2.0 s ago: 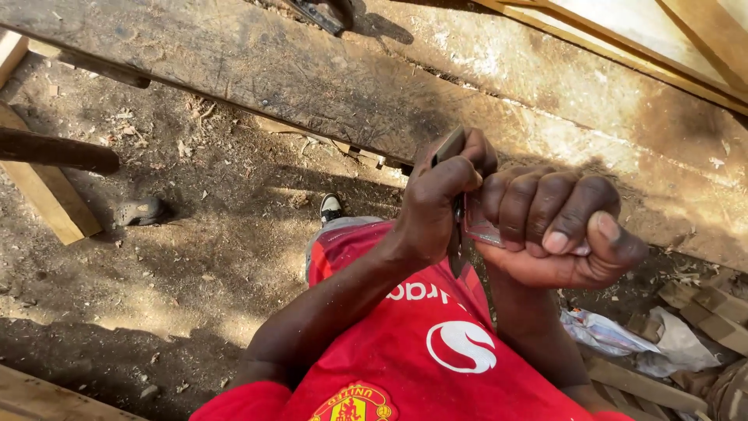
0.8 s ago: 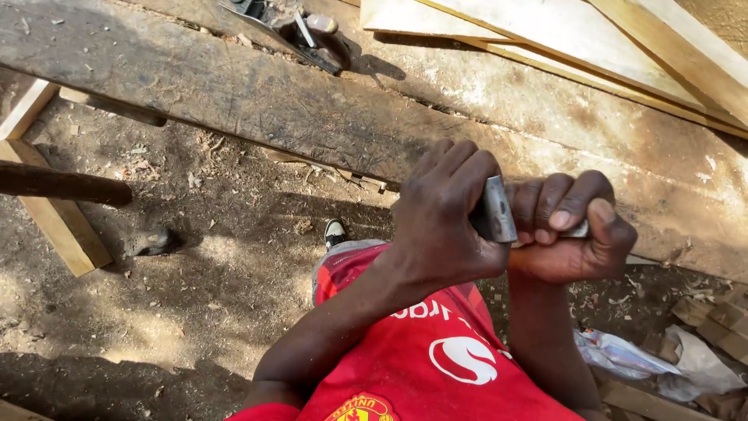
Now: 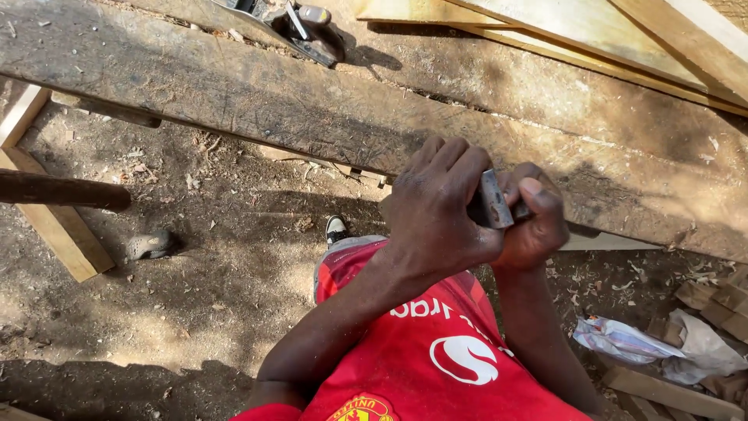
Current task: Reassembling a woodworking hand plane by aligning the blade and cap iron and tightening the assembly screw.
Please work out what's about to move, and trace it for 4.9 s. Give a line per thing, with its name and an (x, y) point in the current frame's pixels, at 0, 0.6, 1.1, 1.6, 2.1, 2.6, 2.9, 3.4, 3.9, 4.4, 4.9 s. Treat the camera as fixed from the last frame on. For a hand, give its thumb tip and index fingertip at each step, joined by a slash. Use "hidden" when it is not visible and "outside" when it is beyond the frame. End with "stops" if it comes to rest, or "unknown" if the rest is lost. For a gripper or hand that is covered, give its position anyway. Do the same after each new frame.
plane blade and cap iron assembly: (491, 202) (448, 160) (491, 200) (525, 201) (469, 263) (435, 286) (430, 290) (420, 290) (419, 295) (431, 302) (436, 298)
silver lever cap: (521, 212) (490, 203) (527, 240) (566, 256) (528, 245) (484, 261) (481, 267) (474, 270) (462, 265) (486, 276) (484, 273)
left hand: (486, 210)/(476, 188) (419, 125)/(412, 110) (292, 35)/(262, 42) (276, 44)/(257, 46) (320, 112)/(436, 61) (299, 143)/(423, 76) (283, 149)/(406, 80) (268, 174)/(408, 84) (283, 188)/(414, 99) (406, 244)/(439, 228) (401, 209)/(444, 216)
right hand: (524, 185)/(514, 208) (455, 190)/(460, 197) (485, 220)/(493, 219) (522, 234)/(522, 224) (503, 265)/(487, 275) (457, 282)/(460, 296) (452, 290)/(452, 299) (442, 288)/(449, 299) (441, 288)/(428, 304) (461, 299)/(449, 290) (467, 302)/(451, 273)

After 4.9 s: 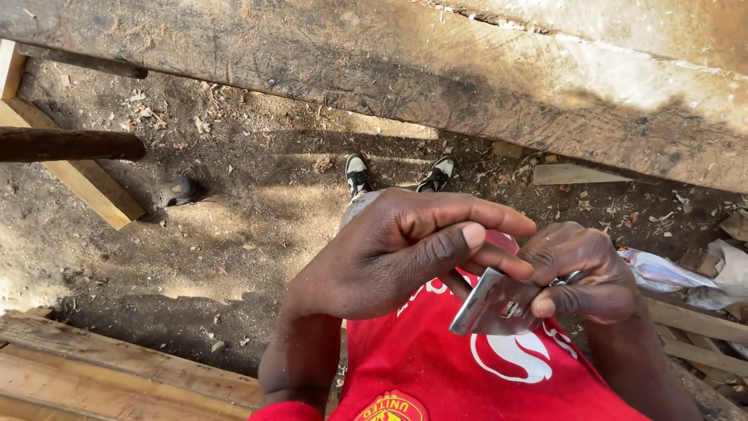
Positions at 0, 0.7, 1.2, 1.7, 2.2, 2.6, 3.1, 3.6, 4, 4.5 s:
plane blade and cap iron assembly: (500, 304) (519, 290) (512, 286) (525, 223) (471, 210) (480, 214) (477, 204) (470, 183) (516, 174) (514, 200)
silver lever cap: (563, 280) (570, 270) (564, 273) (589, 272) (580, 260) (546, 264) (583, 260) (677, 280) (654, 240) (584, 258)
left hand: (480, 235)/(528, 229) (475, 211)/(534, 191) (465, 211)/(524, 188) (418, 162)/(501, 137) (480, 147)/(483, 191) (506, 155)/(485, 206) (496, 153)/(561, 166) (489, 127)/(502, 155) (569, 209)/(536, 161) (531, 151)/(549, 188)
right hand: (537, 310)/(520, 279) (549, 302)/(526, 307) (540, 301)/(519, 295) (538, 256)/(530, 250) outside/(684, 295) (663, 295)/(591, 295) (622, 294)/(586, 287) (592, 287)/(575, 262) (565, 211)/(577, 188) (493, 256)/(565, 167)

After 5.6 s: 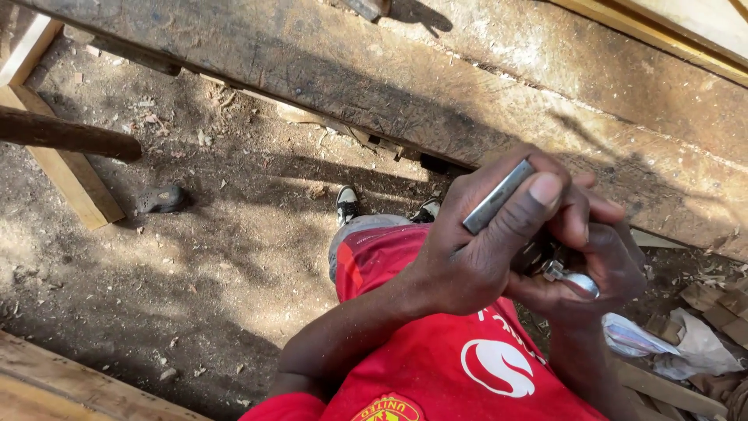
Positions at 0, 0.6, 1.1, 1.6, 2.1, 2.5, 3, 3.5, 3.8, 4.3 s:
plane blade and cap iron assembly: (512, 213) (506, 229) (505, 223) (504, 211) (508, 234) (504, 237) (509, 233) (503, 252) (514, 251) (506, 254)
silver lever cap: (569, 277) (577, 282) (581, 282) (577, 272) (585, 289) (582, 298) (577, 294) (630, 263) hidden hidden
left hand: (551, 183)/(566, 214) (558, 200)/(580, 225) (559, 200)/(592, 229) (547, 177)/(571, 217) (561, 226)/(589, 257) (555, 227)/(581, 266) (557, 218)/(583, 260) (510, 173)/(505, 214) (518, 174)/(505, 216) (520, 171)/(504, 221)
right hand: (490, 249)/(552, 235) (508, 256)/(542, 232) (507, 245)/(542, 237) (499, 249)/(538, 206) (516, 241)/(549, 245) (515, 245)/(545, 247) (507, 251)/(536, 247) (578, 263)/(563, 250) (505, 240)/(474, 216) (527, 231)/(500, 214)

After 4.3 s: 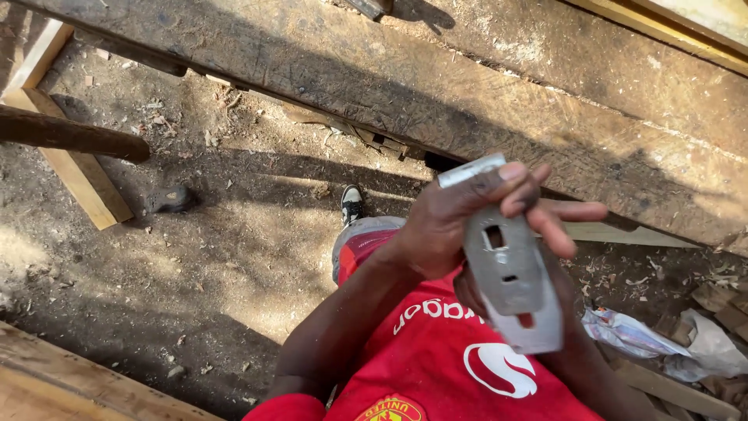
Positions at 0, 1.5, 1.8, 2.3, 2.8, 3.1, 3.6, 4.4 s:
plane blade and cap iron assembly: (505, 255) (513, 230) (524, 216) (515, 198) (532, 200) (543, 219) (561, 233) (559, 188)
silver lever cap: hidden (556, 230) (568, 230) (591, 222) (550, 230) hidden hidden (593, 218)
left hand: (518, 172)/(504, 221) (526, 189)/(511, 189) (539, 192)/(528, 183) (535, 196)/(521, 182) (541, 214)/(535, 177) (541, 246)/(558, 195) (577, 255)/(583, 191) (499, 123)/(488, 86)
right hand: (528, 231)/(501, 214) (651, 214)/(610, 245) (674, 218)/(634, 244) (690, 189)/(634, 217) (524, 203)/(509, 188) (507, 216)/(514, 215) (509, 222)/(509, 218) (567, 199)/(566, 195)

